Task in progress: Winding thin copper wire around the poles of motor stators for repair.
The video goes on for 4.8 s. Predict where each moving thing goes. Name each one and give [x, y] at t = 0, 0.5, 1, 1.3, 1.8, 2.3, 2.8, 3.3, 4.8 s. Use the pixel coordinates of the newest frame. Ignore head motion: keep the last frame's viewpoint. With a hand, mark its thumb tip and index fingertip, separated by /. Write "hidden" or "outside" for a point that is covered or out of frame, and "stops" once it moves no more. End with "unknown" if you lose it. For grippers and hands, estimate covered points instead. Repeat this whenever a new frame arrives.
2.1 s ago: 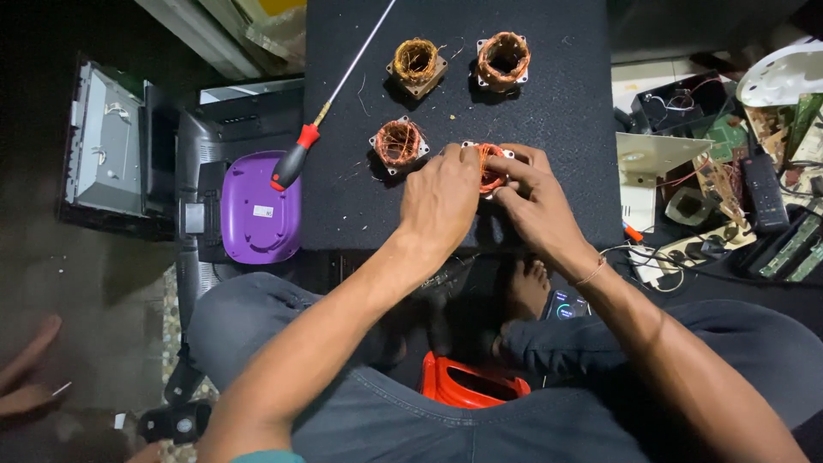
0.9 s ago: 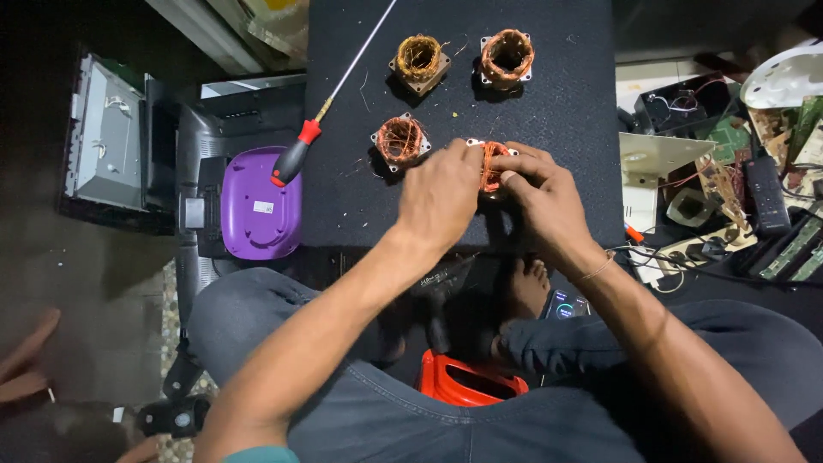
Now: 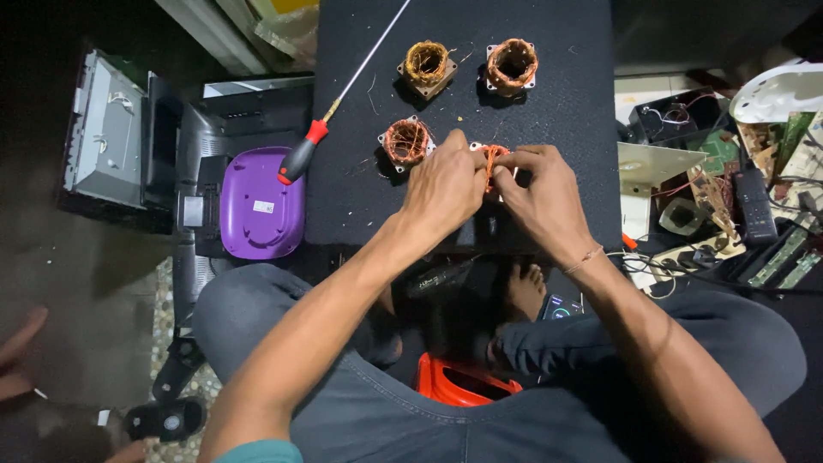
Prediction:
left hand: [479, 173]/[483, 172] [466, 167]/[480, 175] [473, 170]/[479, 172] [478, 167]/[476, 165] [483, 158]/[475, 167] [471, 166]/[466, 169] [479, 168]/[474, 169] [482, 163]/[478, 168] [481, 160]/[481, 161]
right hand: [498, 171]/[494, 162] [496, 165]/[494, 159] [495, 165]/[493, 158] [495, 165]/[492, 160] [496, 167]/[494, 160] [496, 167]/[495, 162] [495, 169]/[495, 162] [497, 168]/[497, 163] [561, 149]/[544, 167]

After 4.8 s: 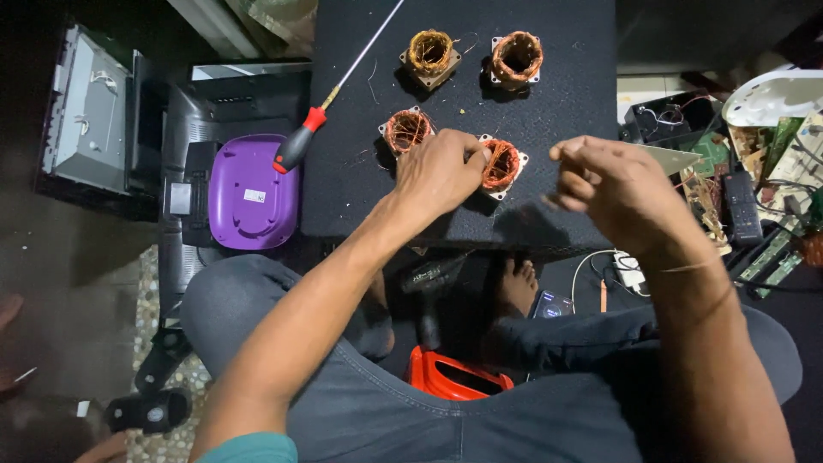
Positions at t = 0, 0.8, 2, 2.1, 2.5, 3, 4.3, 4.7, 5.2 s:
left hand: [485, 154]/[484, 155] [496, 161]/[489, 164] [505, 162]/[505, 169] [501, 161]/[502, 170] [499, 158]/[505, 161] [493, 155]/[497, 152] [500, 166]/[497, 147] [475, 147]/[487, 110] [477, 136]/[474, 107]
right hand: [569, 146]/[552, 163] [515, 254]/[500, 283] [507, 208]/[511, 206] [545, 170]/[537, 167] [515, 165]/[509, 160] [513, 175]/[504, 168] [503, 173]/[501, 169] [505, 176]/[504, 175] [497, 184]/[504, 176]

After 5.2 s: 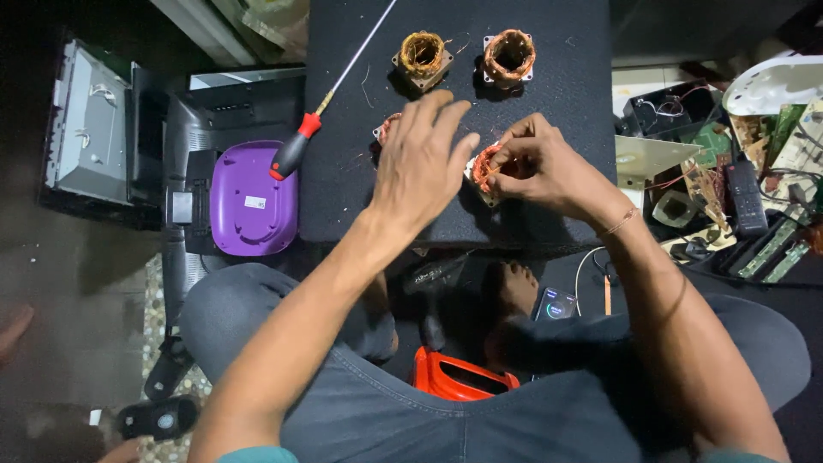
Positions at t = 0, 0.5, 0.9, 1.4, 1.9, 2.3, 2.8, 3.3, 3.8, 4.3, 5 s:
left hand: [471, 136]/[467, 108] [472, 148]/[488, 136] [480, 147]/[481, 139] [521, 192]/[508, 191] [495, 154]/[491, 143] [490, 152]/[478, 161] [497, 163]/[497, 152] [487, 169]/[495, 166] [492, 167]/[489, 169] [491, 167]/[486, 170] [486, 168]/[483, 165]
right hand: [492, 184]/[499, 176] [489, 188]/[498, 178] [492, 181]/[502, 175] [493, 190]/[504, 174] [492, 182]/[495, 175] [495, 183]/[503, 182] [495, 183]/[513, 185] [497, 179]/[506, 178] [497, 183]/[502, 184] [500, 187]/[504, 189] [503, 181]/[519, 182]

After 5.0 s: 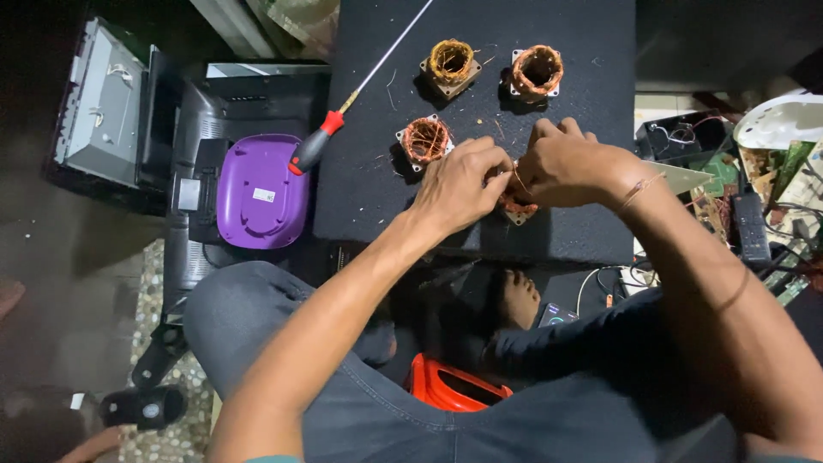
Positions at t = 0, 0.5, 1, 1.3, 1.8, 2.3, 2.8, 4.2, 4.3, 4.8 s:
left hand: [508, 179]/[505, 176] [509, 179]/[504, 178] [514, 186]/[507, 189] [499, 181]/[499, 169] [503, 178]/[502, 177] [502, 201]/[496, 201] [504, 208]/[504, 217] [495, 204]/[495, 193] [496, 212]/[485, 195] [488, 189]/[483, 199]
right hand: [521, 194]/[536, 195] [509, 205]/[523, 195] [508, 200]/[519, 191] [503, 207]/[529, 197] [499, 202]/[520, 190] [501, 179]/[535, 180] [515, 182]/[531, 192] [525, 180]/[525, 192] [515, 182]/[521, 192] [503, 183]/[511, 197]

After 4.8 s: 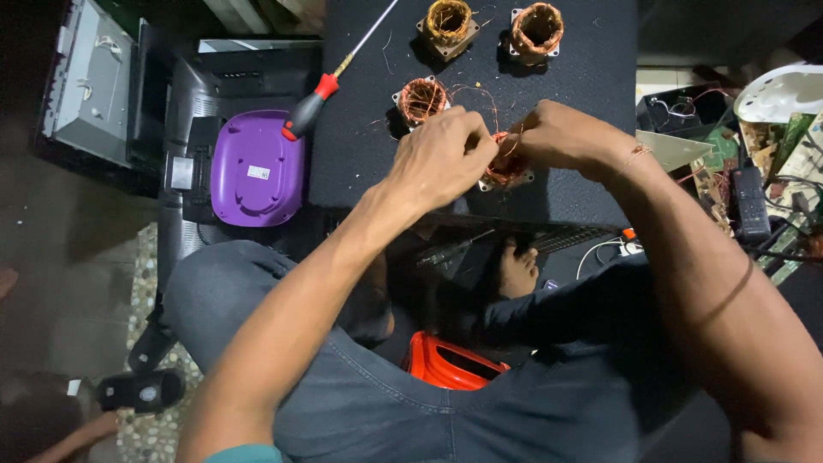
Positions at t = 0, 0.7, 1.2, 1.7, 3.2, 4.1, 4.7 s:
motor stator with bright orange copper windings: [508, 159] [504, 157] [506, 161] [501, 154] [512, 143] [515, 139] [522, 145]
left hand: [487, 143]/[481, 156] [497, 157]/[488, 174] [514, 145]/[491, 171] [484, 138]/[478, 166] [522, 33]/[506, 5] [500, 135]/[491, 145] [509, 134]/[512, 147]
right hand: [502, 142]/[510, 158] [506, 169]/[511, 141] [478, 195]/[512, 115] [476, 191]/[510, 106] [516, 111]/[518, 105] [493, 107]/[498, 109] [518, 165]/[532, 144]

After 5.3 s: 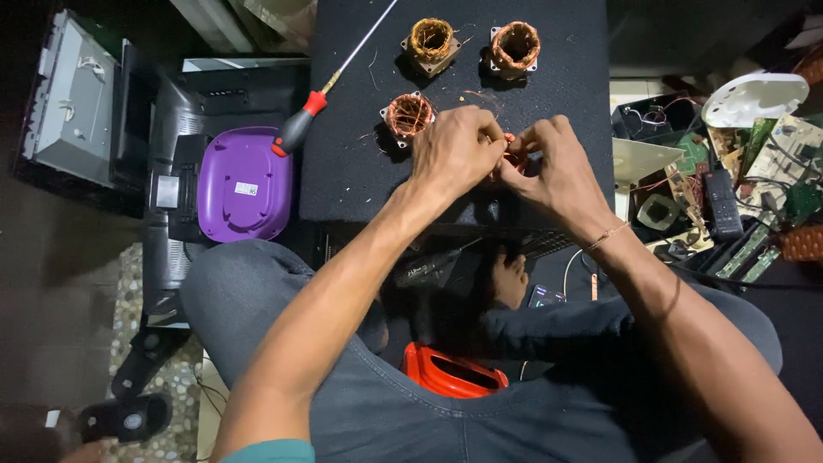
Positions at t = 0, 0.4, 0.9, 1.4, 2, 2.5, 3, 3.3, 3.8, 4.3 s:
left hand: [498, 143]/[502, 150] [508, 140]/[510, 140] [507, 137]/[511, 134] [513, 133]/[512, 133] [489, 151]/[490, 156] [487, 157]/[487, 162] [489, 166]/[488, 165] [491, 173]/[488, 178] [477, 164]/[486, 164] [485, 165]/[488, 170]
right hand: [497, 164]/[519, 153] [502, 162]/[514, 158] [500, 162]/[507, 159] [502, 163]/[508, 159] [499, 161]/[502, 148] [499, 160]/[500, 156] [496, 158]/[502, 169] stops

